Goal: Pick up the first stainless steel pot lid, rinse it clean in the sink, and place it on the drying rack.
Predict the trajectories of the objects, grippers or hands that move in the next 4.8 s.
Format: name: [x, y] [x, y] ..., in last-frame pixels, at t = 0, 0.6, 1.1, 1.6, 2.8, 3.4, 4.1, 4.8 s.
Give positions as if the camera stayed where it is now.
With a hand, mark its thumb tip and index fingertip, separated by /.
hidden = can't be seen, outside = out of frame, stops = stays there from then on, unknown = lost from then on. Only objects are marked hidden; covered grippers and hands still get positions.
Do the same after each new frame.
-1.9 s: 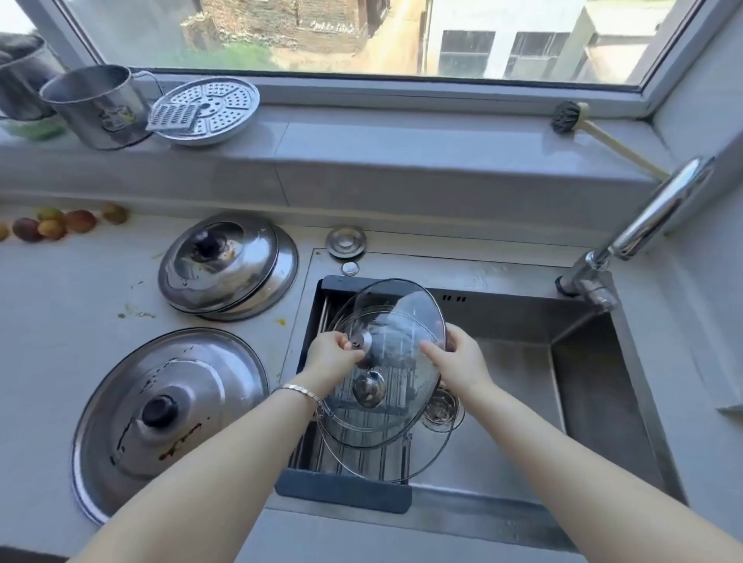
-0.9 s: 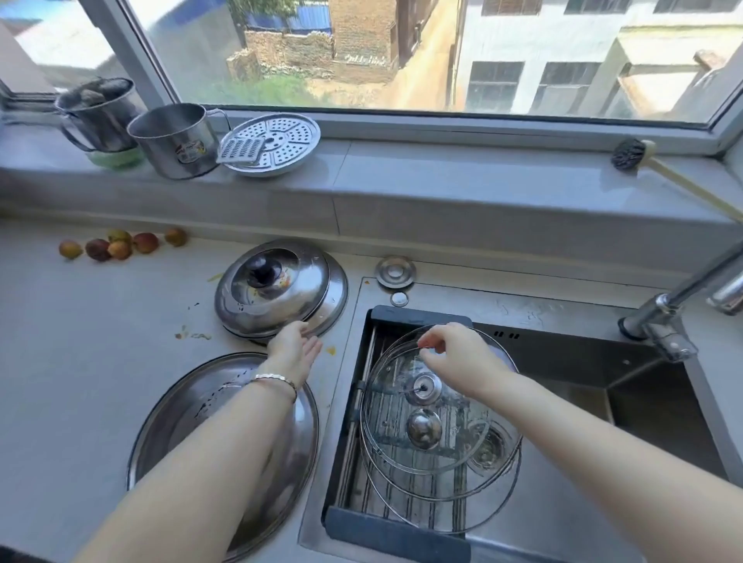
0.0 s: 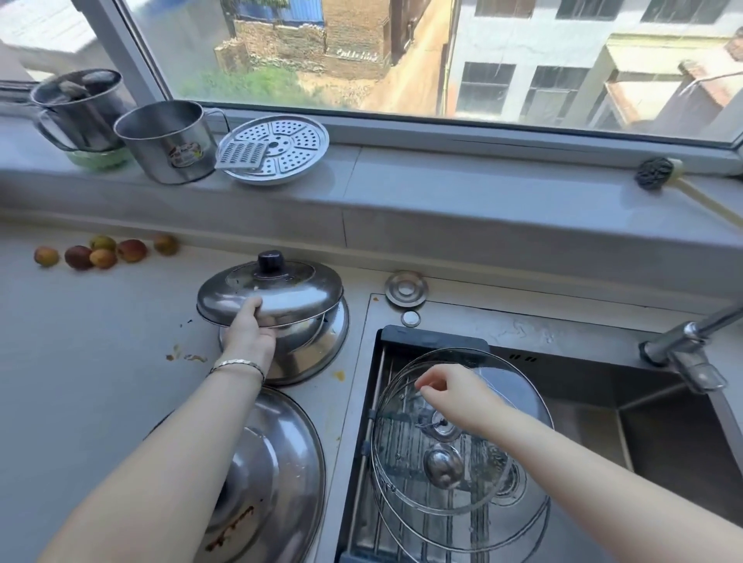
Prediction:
domed steel lid with glass center and black knob: [271, 291] [563, 398] outside [721, 499] [717, 453] [722, 452] [716, 438] outside
chrome faucet handle: [701, 373] [701, 373] [701, 373] [716, 370] [717, 379] [734, 382] stops
left hand: [264, 297]/[260, 297] [537, 374]/[538, 381] outside/[725, 436] [633, 413]/[628, 452] [618, 386]/[625, 432] [605, 395]/[625, 448] [611, 387]/[627, 440] [643, 389]/[665, 441]
right hand: [425, 382]/[411, 384] [634, 433]/[599, 377] outside outside/[742, 402] [701, 381]/[694, 403] [678, 471]/[626, 393] [654, 402]/[669, 365] [659, 423]/[621, 355]

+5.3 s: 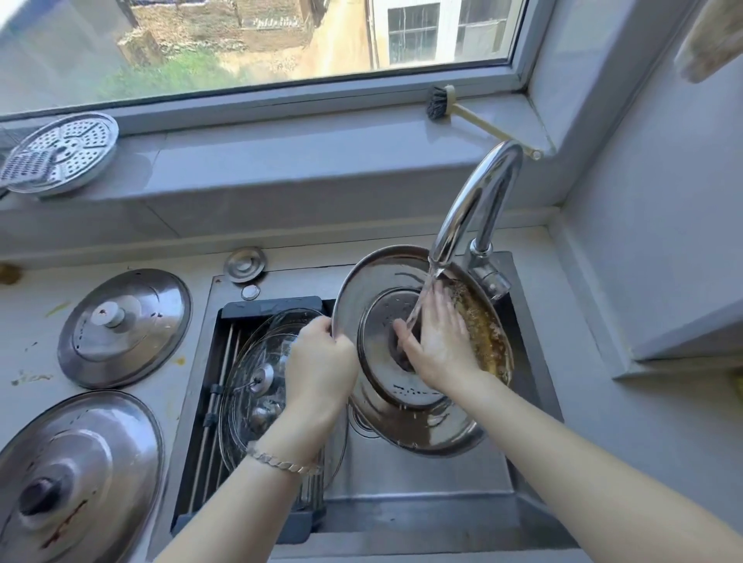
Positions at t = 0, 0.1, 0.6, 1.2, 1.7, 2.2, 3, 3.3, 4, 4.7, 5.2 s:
domed steel lid with glass center and black knob: [418, 348] [404, 343] [388, 406] [432, 374] [433, 367] [427, 339] [388, 329] [432, 386] [435, 378] [430, 371] [411, 375]
left hand: [337, 329]/[342, 348] [334, 325]/[340, 326] [369, 308]/[371, 311] [341, 333]/[349, 367] [344, 325]/[345, 368] [334, 324]/[351, 357] [305, 312]/[317, 351] [373, 354]/[372, 377] [426, 361]/[419, 412] [342, 322]/[393, 338] [357, 318]/[389, 360]
right hand: [394, 320]/[424, 282] [416, 344]/[434, 328] [454, 393]/[467, 416] [345, 377]/[347, 318] [391, 318]/[413, 277] [339, 336]/[341, 283] [426, 451]/[424, 402] [499, 480]/[490, 456] [453, 321]/[421, 304] [342, 329]/[375, 279] [402, 266]/[423, 278]

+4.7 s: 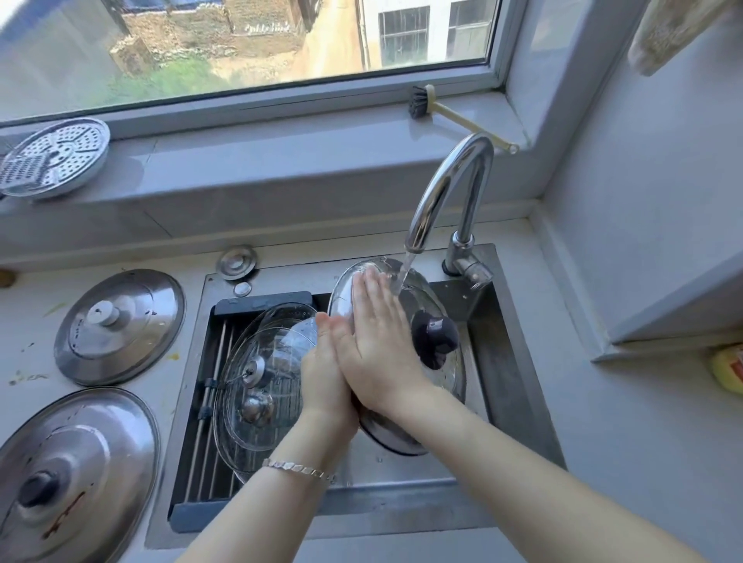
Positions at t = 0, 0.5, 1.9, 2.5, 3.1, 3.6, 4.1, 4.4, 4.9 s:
domed steel lid with glass center and black knob: [409, 352] [390, 355] [343, 322] [386, 343] [403, 355] [399, 359] [366, 346] [357, 342] [346, 353]
left hand: [325, 308]/[374, 321] [338, 302]/[371, 344] [260, 307]/[300, 313] [290, 301]/[346, 315] [310, 302]/[354, 326] [328, 301]/[364, 331] [286, 300]/[332, 325] [281, 292]/[319, 318] [252, 309]/[291, 322]
right hand: [324, 313]/[357, 267] [384, 256]/[406, 269] [355, 338]/[379, 308] [432, 292]/[432, 281] [417, 256]/[410, 265] [380, 254]/[379, 248] [404, 283]/[397, 288] [391, 296]/[390, 312] [362, 294]/[361, 319]

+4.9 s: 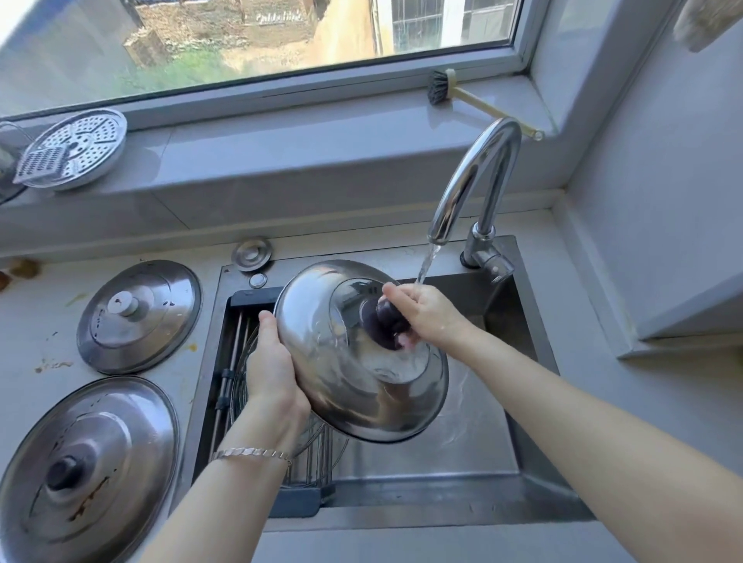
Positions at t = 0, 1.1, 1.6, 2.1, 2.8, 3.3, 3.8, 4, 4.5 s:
domed steel lid with glass center and black knob: [365, 346] [402, 359] [432, 333] [468, 407] [457, 372] [446, 387] [438, 364] [437, 363] [441, 386]
left hand: [270, 301]/[309, 314] [302, 315]/[357, 331] [334, 323]/[364, 332] [432, 337]/[404, 373] [368, 361]/[400, 390] [351, 358]/[373, 389] [393, 367]/[399, 369] [400, 319]/[405, 333] [331, 373]/[347, 371]
right hand: [381, 286]/[379, 312] [475, 297]/[483, 317] [495, 279]/[497, 264] [493, 377]/[484, 431] [519, 248]/[512, 304] [478, 281]/[472, 278] [425, 416]/[425, 392] [432, 378]/[439, 360] [469, 346]/[473, 338]

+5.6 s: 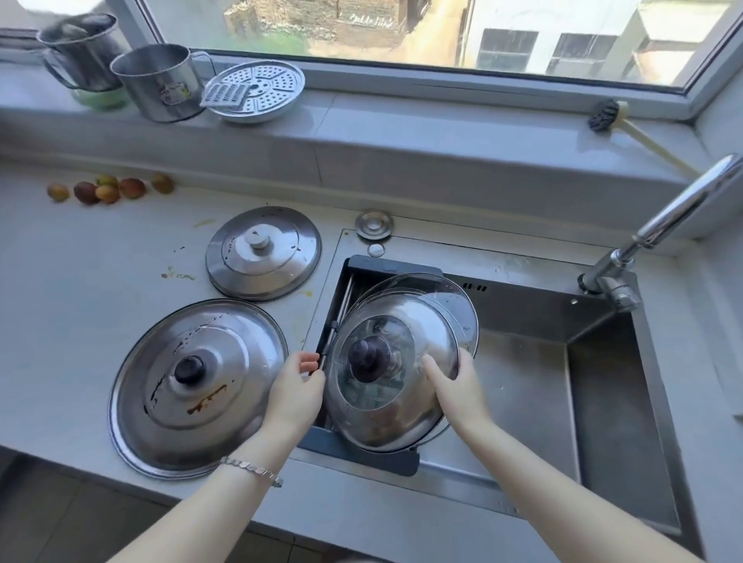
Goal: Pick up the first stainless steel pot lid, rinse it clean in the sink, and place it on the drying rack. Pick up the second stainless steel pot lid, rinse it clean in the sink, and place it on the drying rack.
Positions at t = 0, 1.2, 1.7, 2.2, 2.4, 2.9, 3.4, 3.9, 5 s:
large steel lid with black knob: [199, 385] [201, 386] [433, 334] [636, 390] [610, 379] [578, 362] [578, 332] [575, 347] [575, 332]
chrome faucet handle: [622, 295] [622, 295] [622, 295] [622, 295] [622, 295] [634, 293] [613, 291] [628, 296] [665, 291]
left hand: [318, 374]/[321, 358] [203, 367]/[192, 354] [398, 271]/[378, 270] [640, 316]/[607, 320] [673, 398]/[615, 390] [568, 294]/[546, 312] [526, 270]/[530, 295] [515, 284]/[519, 302] [485, 269]/[493, 318]
right hand: [423, 355]/[437, 353] [351, 363]/[349, 356] [498, 243]/[497, 265] [643, 324]/[652, 340] [612, 355]/[626, 367] [660, 282]/[645, 307] [619, 289]/[619, 305] [623, 306]/[626, 307] [541, 365]/[522, 309]

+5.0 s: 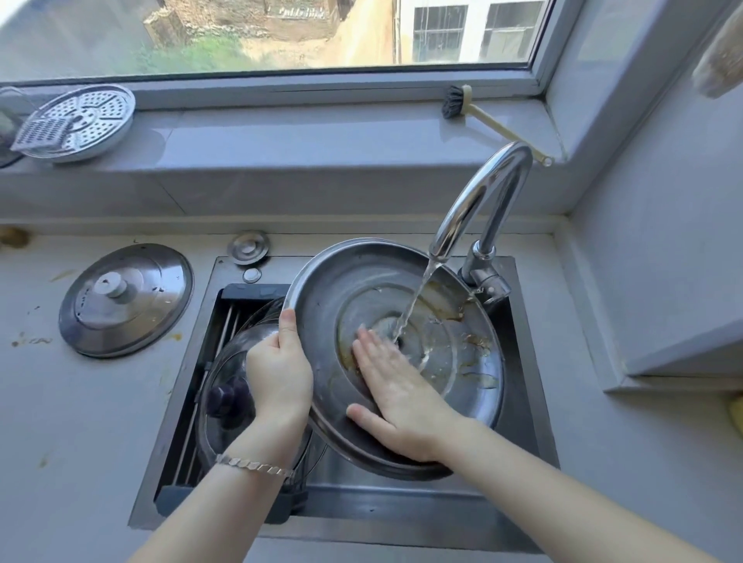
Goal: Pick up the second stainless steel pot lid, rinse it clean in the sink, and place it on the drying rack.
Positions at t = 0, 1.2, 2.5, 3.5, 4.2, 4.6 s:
large steel lid with black knob: [396, 354] [405, 359] [414, 377] [430, 404] [399, 391] [389, 377]
left hand: [286, 305]/[291, 361] [297, 327]/[317, 367] [333, 307]/[330, 359] [328, 316]/[317, 369] [328, 332]/[324, 383] [312, 333]/[304, 390]
right hand: [348, 403]/[356, 333] [325, 402]/[318, 339] [418, 325]/[452, 311] [341, 283]/[332, 247] [369, 287]/[373, 257] [402, 282]/[420, 259]

